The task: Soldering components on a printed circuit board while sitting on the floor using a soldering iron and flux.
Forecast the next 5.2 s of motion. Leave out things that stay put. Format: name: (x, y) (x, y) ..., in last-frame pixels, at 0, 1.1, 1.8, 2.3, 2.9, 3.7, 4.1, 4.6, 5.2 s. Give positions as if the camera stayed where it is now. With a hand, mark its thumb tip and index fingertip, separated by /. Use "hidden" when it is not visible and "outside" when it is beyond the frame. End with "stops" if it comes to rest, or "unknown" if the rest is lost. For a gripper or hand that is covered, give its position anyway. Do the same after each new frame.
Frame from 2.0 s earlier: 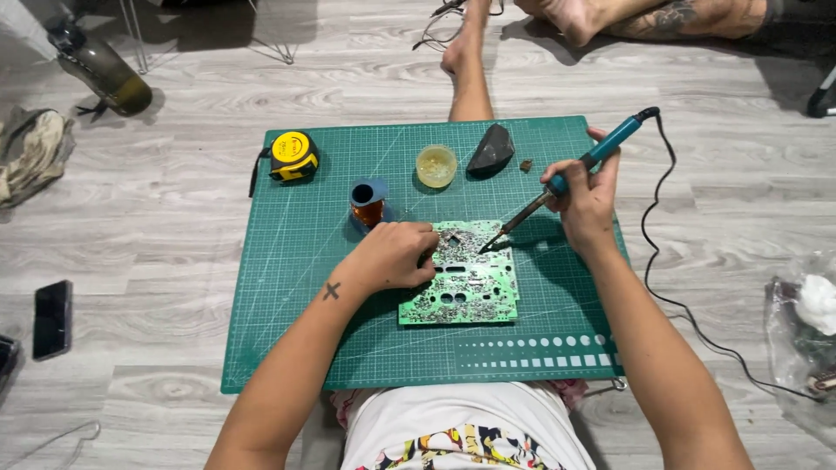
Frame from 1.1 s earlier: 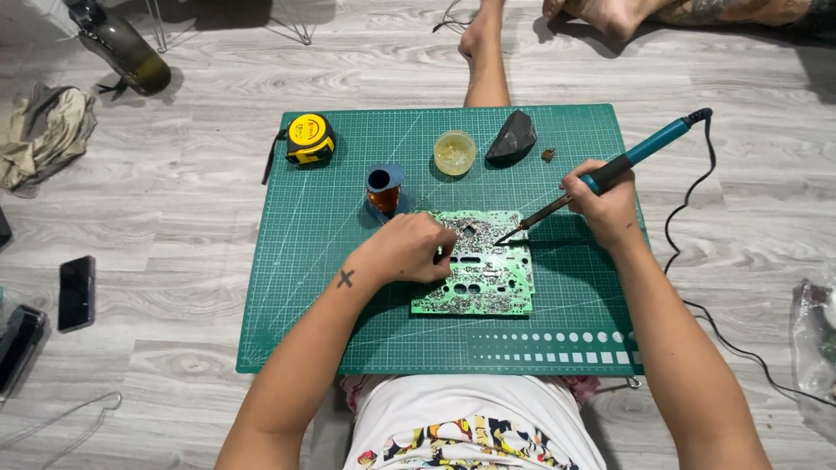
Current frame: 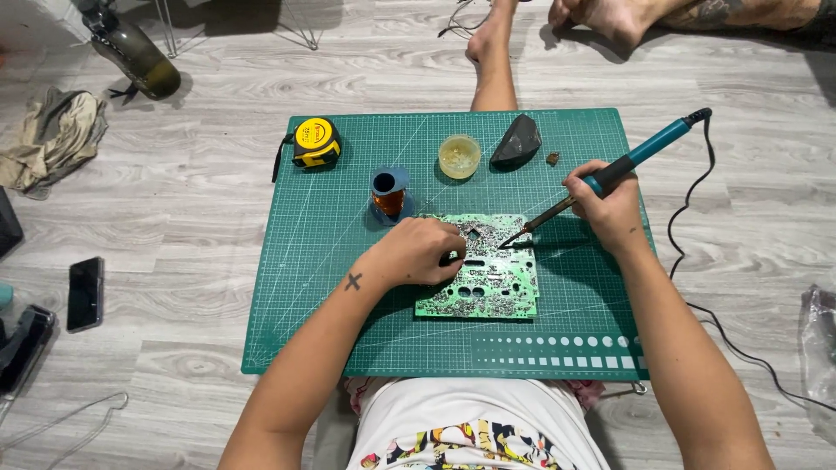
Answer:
left hand: (454, 259)/(454, 257) (445, 255)/(448, 256) (446, 257)/(446, 257) (452, 262)/(456, 262) (452, 261)/(454, 256) (453, 257)/(453, 258) (445, 253)/(443, 255) (434, 226)/(432, 226) (437, 232)/(438, 225)

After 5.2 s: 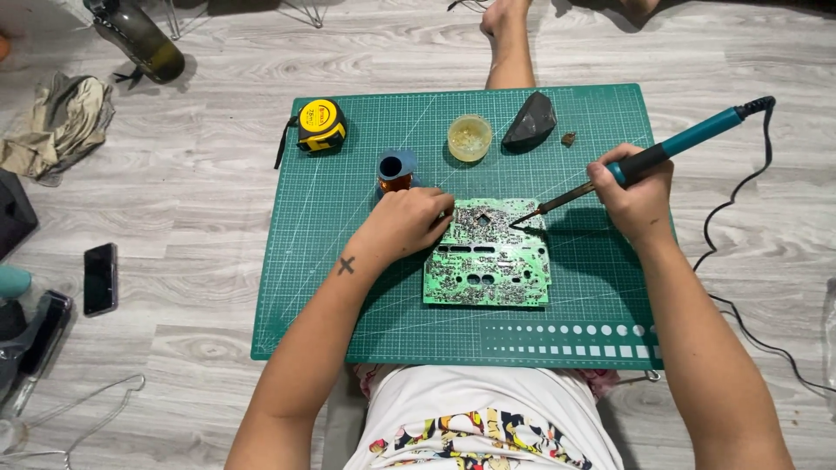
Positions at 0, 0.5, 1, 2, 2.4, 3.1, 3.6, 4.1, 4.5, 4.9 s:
teal and black soldering iron: (627, 168) (624, 169) (625, 170) (621, 173) (622, 171) (621, 172) (620, 169) (607, 175) stops
left hand: (445, 217)/(446, 209) (444, 214)/(445, 209) (458, 224)/(455, 224) (458, 227)/(451, 225) (459, 225)/(454, 224) (480, 224)/(476, 224) (470, 223)/(469, 221) (470, 228)/(473, 225) (472, 236)/(472, 234) (469, 234)/(472, 232)
right hand: (591, 164)/(595, 174) (584, 165)/(588, 176) (588, 164)/(591, 175) (584, 167)/(588, 178) (584, 168)/(588, 178) (583, 169)/(586, 178) (583, 167)/(585, 177) (570, 173)/(571, 184) stops

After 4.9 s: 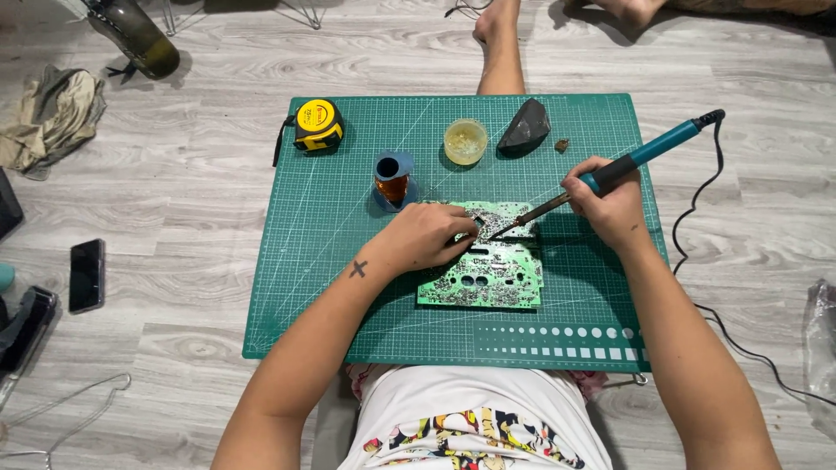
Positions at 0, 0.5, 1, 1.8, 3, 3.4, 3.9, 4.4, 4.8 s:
teal and black soldering iron: (602, 178) (605, 175) (605, 173) (596, 170) (545, 186) stops
right hand: (565, 179)/(567, 187) (566, 178)/(568, 184) (573, 172)/(570, 182) (586, 165)/(574, 161) (603, 420)/(598, 402) (593, 398)/(592, 372) (587, 395)/(578, 375) (585, 400)/(580, 371) (583, 414)/(577, 382)

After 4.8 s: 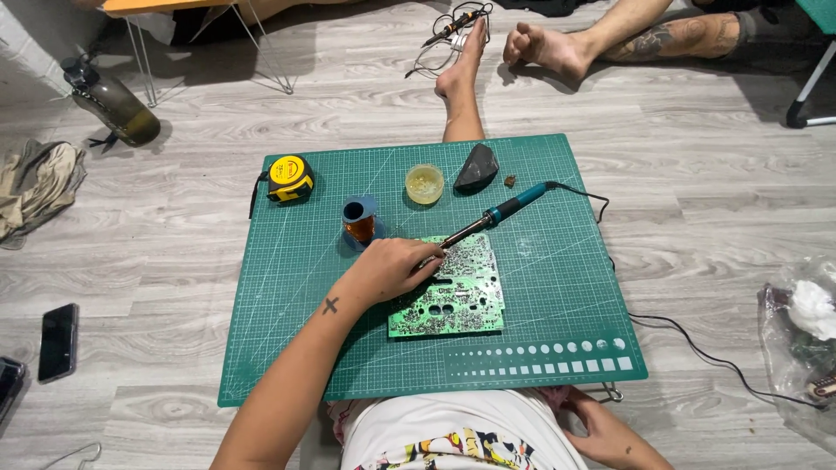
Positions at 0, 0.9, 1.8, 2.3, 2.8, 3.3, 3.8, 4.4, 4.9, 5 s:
teal and black soldering iron: (491, 217) (491, 217) (491, 217) (494, 220) (516, 196) (525, 190) (533, 195) (527, 199) stops
left hand: (436, 261)/(437, 255) (438, 262)/(436, 259) (428, 258)/(432, 251) (428, 252)/(424, 251) (425, 249)/(421, 249) (431, 257)/(430, 254) (433, 251)/(432, 249) (433, 247)/(430, 243) stops
right hand: (558, 434)/(550, 402) (549, 401)/(544, 390) (573, 432)/(571, 420) (510, 227)/(507, 199) (515, 195)/(518, 179) (521, 168)/(551, 166) (514, 185)/(520, 190) (511, 193)/(512, 206) (506, 192)/(507, 203) (505, 192)/(505, 205)

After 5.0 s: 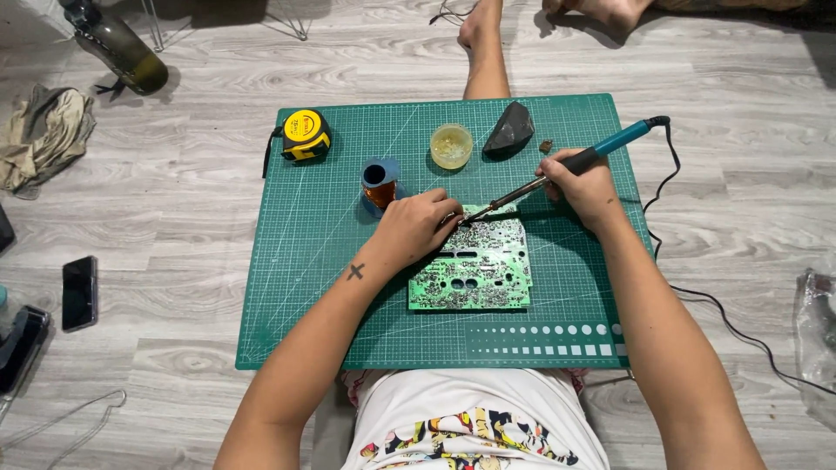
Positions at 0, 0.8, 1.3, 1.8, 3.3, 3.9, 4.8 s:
teal and black soldering iron: (564, 170) (554, 189) stops
left hand: (455, 215)/(453, 213) (459, 204)/(456, 203) (470, 221)/(480, 218) (461, 228)/(457, 227) (448, 217)/(444, 215) (453, 219)/(451, 217) (451, 214)/(453, 210)
right hand: (542, 159)/(541, 173) (533, 184)/(559, 230) (467, 233)/(464, 220) (475, 229)/(460, 228) (493, 196)/(485, 195) (481, 209)/(481, 205) (494, 197)/(494, 197)

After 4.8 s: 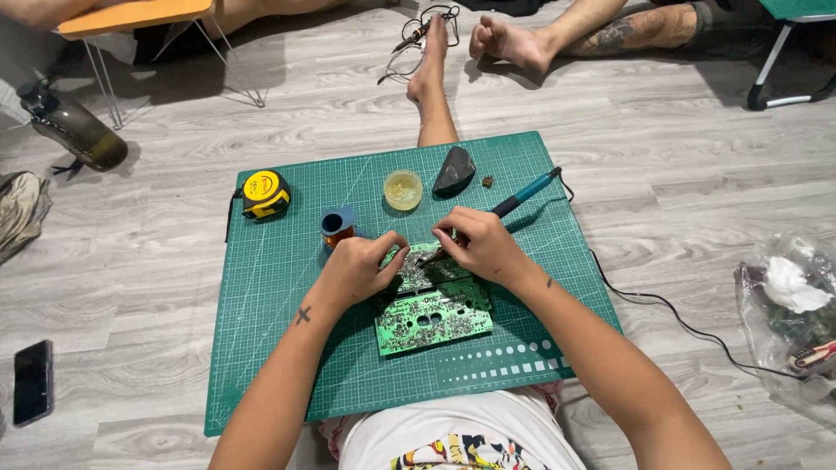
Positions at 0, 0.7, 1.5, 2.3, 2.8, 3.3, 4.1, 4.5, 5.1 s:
teal and black soldering iron: (498, 211) (498, 211) (498, 211) (498, 211) (498, 211) (498, 211) (483, 213) (493, 186) (482, 215)
left hand: (400, 251)/(402, 247) (394, 246)/(395, 244) (397, 251)/(399, 249) (403, 254)/(404, 251) (400, 255)/(401, 252) (403, 255)/(402, 254) (389, 243)/(386, 242) (379, 234)/(378, 238) (376, 234)/(380, 242)
right hand: (436, 231)/(437, 231) (432, 243)/(433, 244) (422, 258)/(423, 259) (423, 254)/(420, 248) (438, 229)/(440, 229) (417, 251)/(416, 247) (477, 210)/(487, 210) (496, 171)/(513, 159) (494, 184)/(472, 201)

